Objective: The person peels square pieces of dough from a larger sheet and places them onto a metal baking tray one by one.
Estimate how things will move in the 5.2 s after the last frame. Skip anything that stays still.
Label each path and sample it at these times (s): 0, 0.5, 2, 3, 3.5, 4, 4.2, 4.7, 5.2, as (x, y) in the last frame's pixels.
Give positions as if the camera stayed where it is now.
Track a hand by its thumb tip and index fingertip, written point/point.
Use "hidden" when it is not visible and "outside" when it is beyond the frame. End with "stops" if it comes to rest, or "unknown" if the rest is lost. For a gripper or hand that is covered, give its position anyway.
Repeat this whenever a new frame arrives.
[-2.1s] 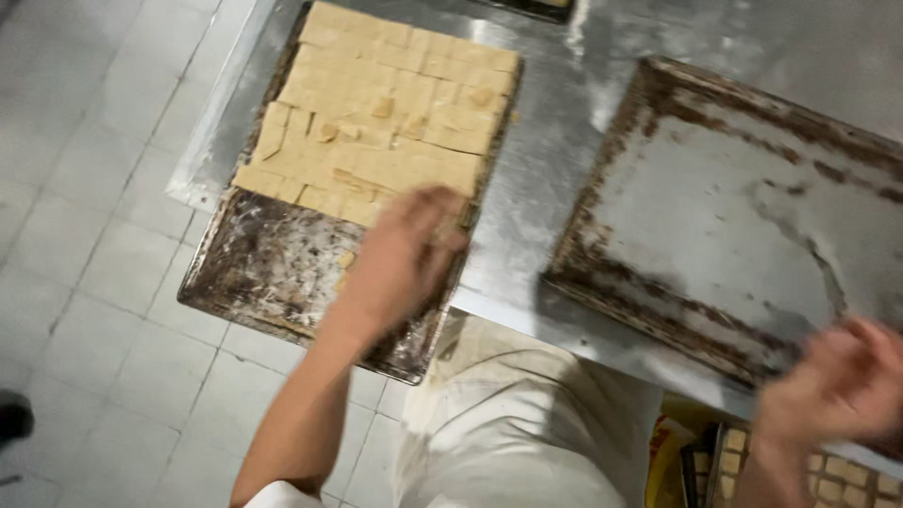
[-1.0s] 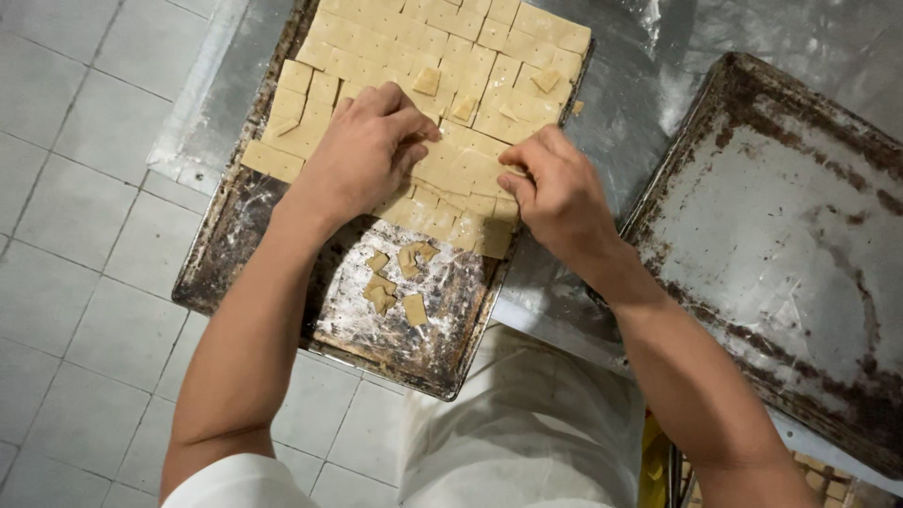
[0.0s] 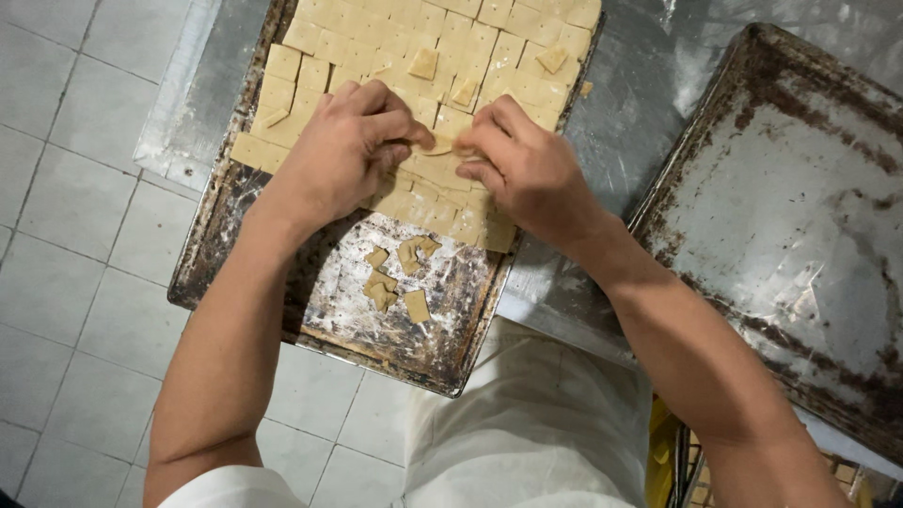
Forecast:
square dough piece: hidden hidden hidden (657, 297) hidden hidden hidden hidden (627, 306)
square dough piece: hidden hidden hidden (685, 313) hidden hidden hidden hidden (662, 319)
square dough piece: hidden hidden hidden hidden (674, 329) (694, 349) (681, 339) stops
square dough piece: hidden hidden hidden hidden (696, 343) (718, 363) (711, 360) stops
left hand: (399, 149)/(423, 143) (387, 97)/(392, 92) (551, 209)/(565, 202) (684, 311)/(708, 284) (733, 343)/(743, 309) (750, 353)/(763, 327) (753, 355)/(768, 313) (697, 343)/(706, 308) (526, 176)/(529, 151)
right hand: (450, 169)/(462, 149) (471, 108)/(475, 115) (641, 126)/(652, 126) (707, 333)/(729, 295) (746, 358)/(763, 322) (768, 375)/(783, 343) (783, 393)/(804, 345) (802, 401)/(825, 357) (727, 338)/(745, 298)

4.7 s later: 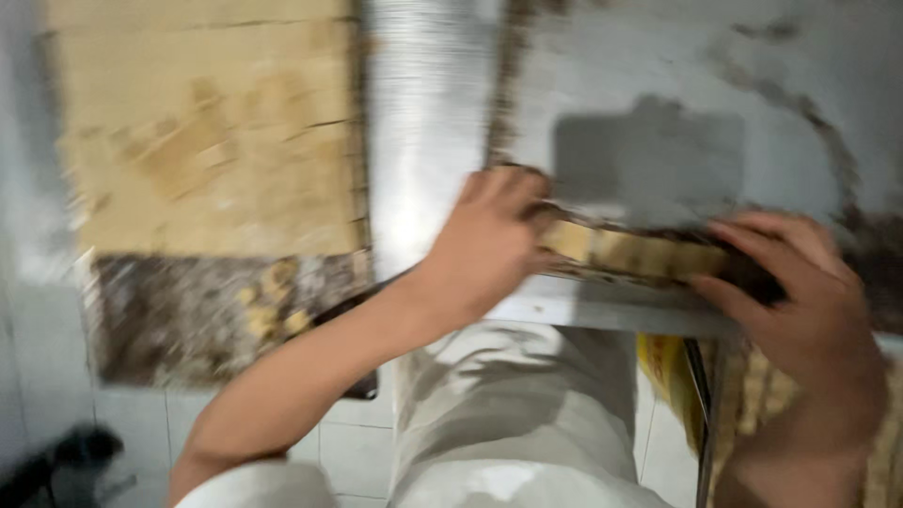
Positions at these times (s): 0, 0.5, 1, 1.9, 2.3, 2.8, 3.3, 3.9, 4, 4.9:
square dough piece: hidden hidden hidden (483, 192) (494, 189) (507, 185) stops
square dough piece: hidden hidden hidden (539, 198) (554, 185) (551, 202) (543, 200) stops
square dough piece: hidden hidden hidden hidden hidden hidden hidden (269, 159) (266, 165) (604, 213)
left hand: (554, 262)/(556, 216) (262, 150)/(252, 116) (223, 191)/(208, 160) (477, 181)/(480, 170) (489, 180)/(504, 172) (489, 163)/(507, 148) (464, 185)/(466, 166) (215, 187)/(208, 181) (185, 169)/(178, 173) (196, 244)/(172, 239)
right hand: (702, 284)/(720, 226) (568, 253)/(573, 200) (236, 95)/(202, 107) (546, 199)/(546, 173) (560, 182)/(549, 168) (544, 200)/(545, 187) (524, 180)/(524, 146) (276, 168)/(284, 145) (279, 168)/(290, 151) (616, 216)/(619, 196)

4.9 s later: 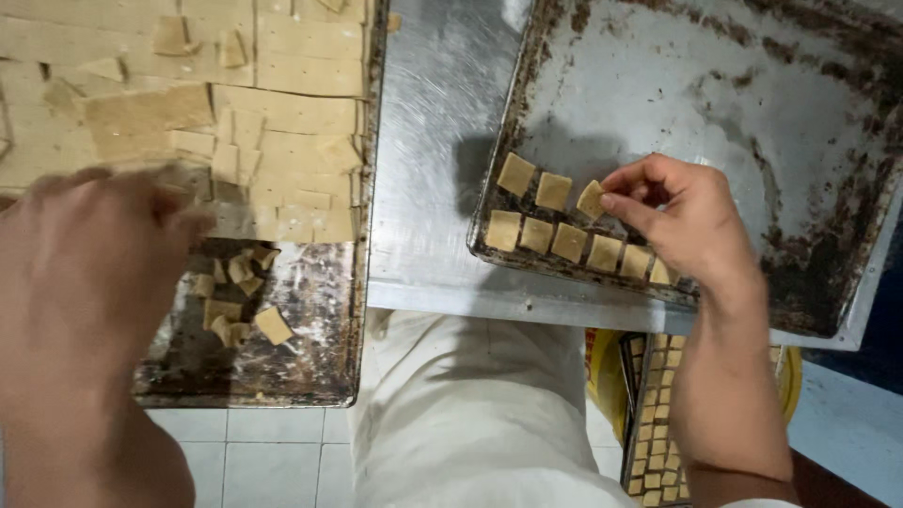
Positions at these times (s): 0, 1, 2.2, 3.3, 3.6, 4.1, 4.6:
square dough piece: hidden hidden (69, 82) (329, 97) (630, 198) (702, 215) hidden
left hand: (203, 212)/(173, 206) (165, 179)/(155, 166) (71, 146)/(76, 118) (147, 163)/(136, 152) (263, 184)/(252, 181) (626, 197)/(673, 154) (638, 229)/(647, 197)
right hand: (603, 201)/(604, 185) (280, 224)/(268, 199) (121, 151)/(107, 104) (359, 90)/(358, 71) (621, 190)/(620, 175) (650, 232)/(659, 201) (680, 213)/(685, 204)

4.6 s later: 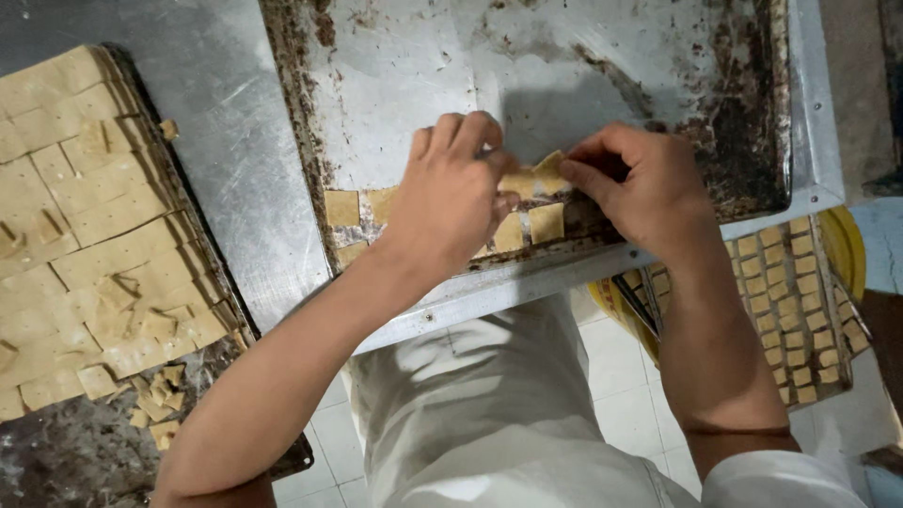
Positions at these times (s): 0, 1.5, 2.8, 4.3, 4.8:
square dough piece: hidden hidden outside (309, 163) (309, 163)
square dough piece: hidden hidden (109, 286) (386, 133) (390, 143)
left hand: (514, 206)/(511, 166) (212, 277)/(141, 221) outside (20, 280)/outside (33, 460)/(4, 428)
right hand: (563, 166)/(569, 151) (390, 241)/(394, 196) (29, 332)/(43, 319) (358, 162)/(343, 138) (141, 316)/(110, 279)

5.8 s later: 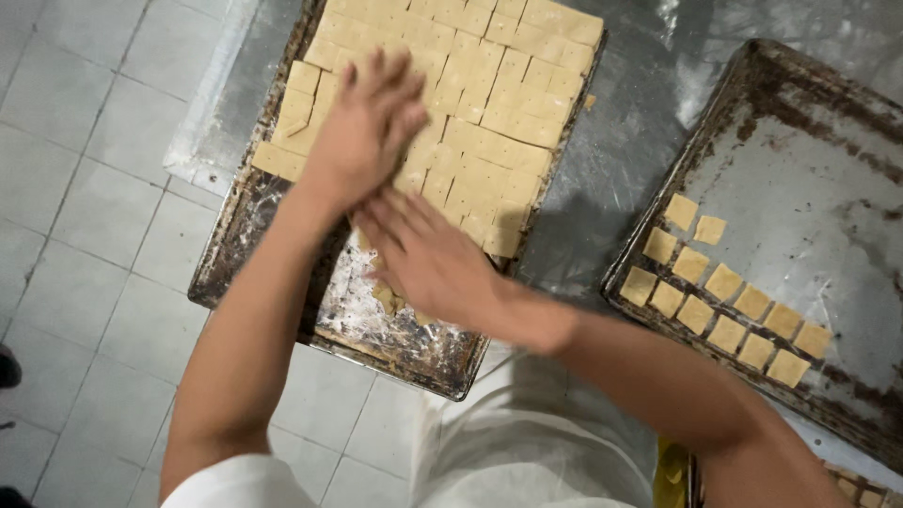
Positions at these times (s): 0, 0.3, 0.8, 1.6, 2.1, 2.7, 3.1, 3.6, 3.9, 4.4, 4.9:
short dough strip: hidden hidden hidden (403, 211) (425, 217) (701, 243) (769, 287) (749, 253) hidden hidden hidden
strip of dough squares: hidden hidden (488, 226) (462, 220) (461, 226) (864, 273) (865, 325) (815, 282) (826, 288) (896, 322) (876, 314)
left hand: (429, 108)/(422, 69) (420, 284)/(430, 243) (438, 230)/(444, 201) (416, 217)/(428, 191) (426, 212)/(435, 202) (771, 237)/(770, 234) (840, 293)/(839, 273) (820, 272)/(838, 256) (829, 288)/(852, 273) (890, 311)/outside (888, 320)/outside
right hand: (366, 273)/(358, 204) (497, 256)/(490, 246) (479, 246)/(494, 225) (474, 234)/(467, 218) (478, 236)/(477, 224) (881, 265)/(880, 260) (880, 323)/(892, 310) (832, 305)/(848, 281) (842, 304)/(855, 284) outside (898, 336)/outside

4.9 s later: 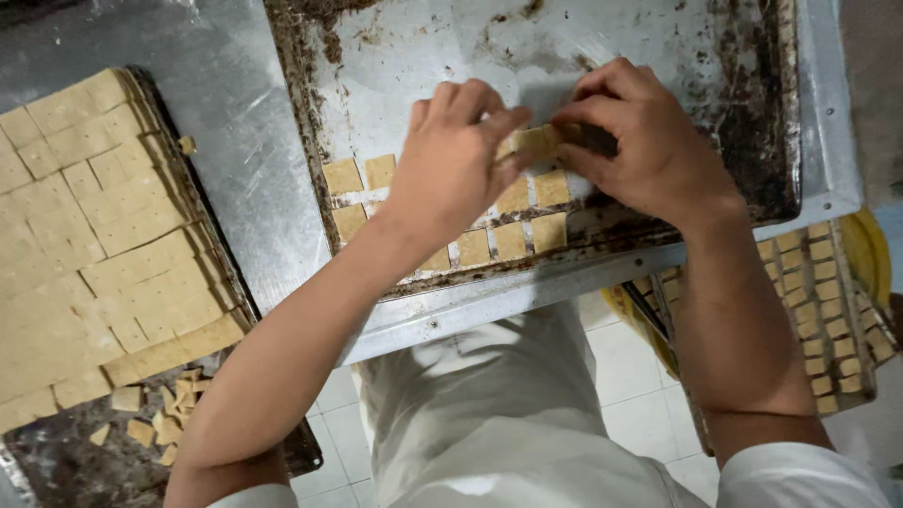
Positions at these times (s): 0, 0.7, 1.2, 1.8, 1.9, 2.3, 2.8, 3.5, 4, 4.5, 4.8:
strip of dough squares: (536, 143) (518, 146) stops
short dough strip: hidden outside outside outside outside outside outside (359, 154) (349, 133) hidden hidden
strip of dough squares: hidden hidden outside outside outside outside outside (447, 128) (393, 116) (444, 90) (457, 102)
left hand: (529, 154)/(526, 115) (297, 259)/(263, 213) outside outside outside outside outside (356, 124)/(360, 119) (354, 132)/(354, 104) (424, 102)/(422, 60) (418, 123)/(410, 89)
right hand: (561, 155)/(561, 117) (551, 119)/(552, 97) (9, 472)/outside outside outside outside outside (425, 105)/(431, 93) (394, 132)/(404, 98) (455, 97)/(456, 52) (465, 96)/(464, 53)

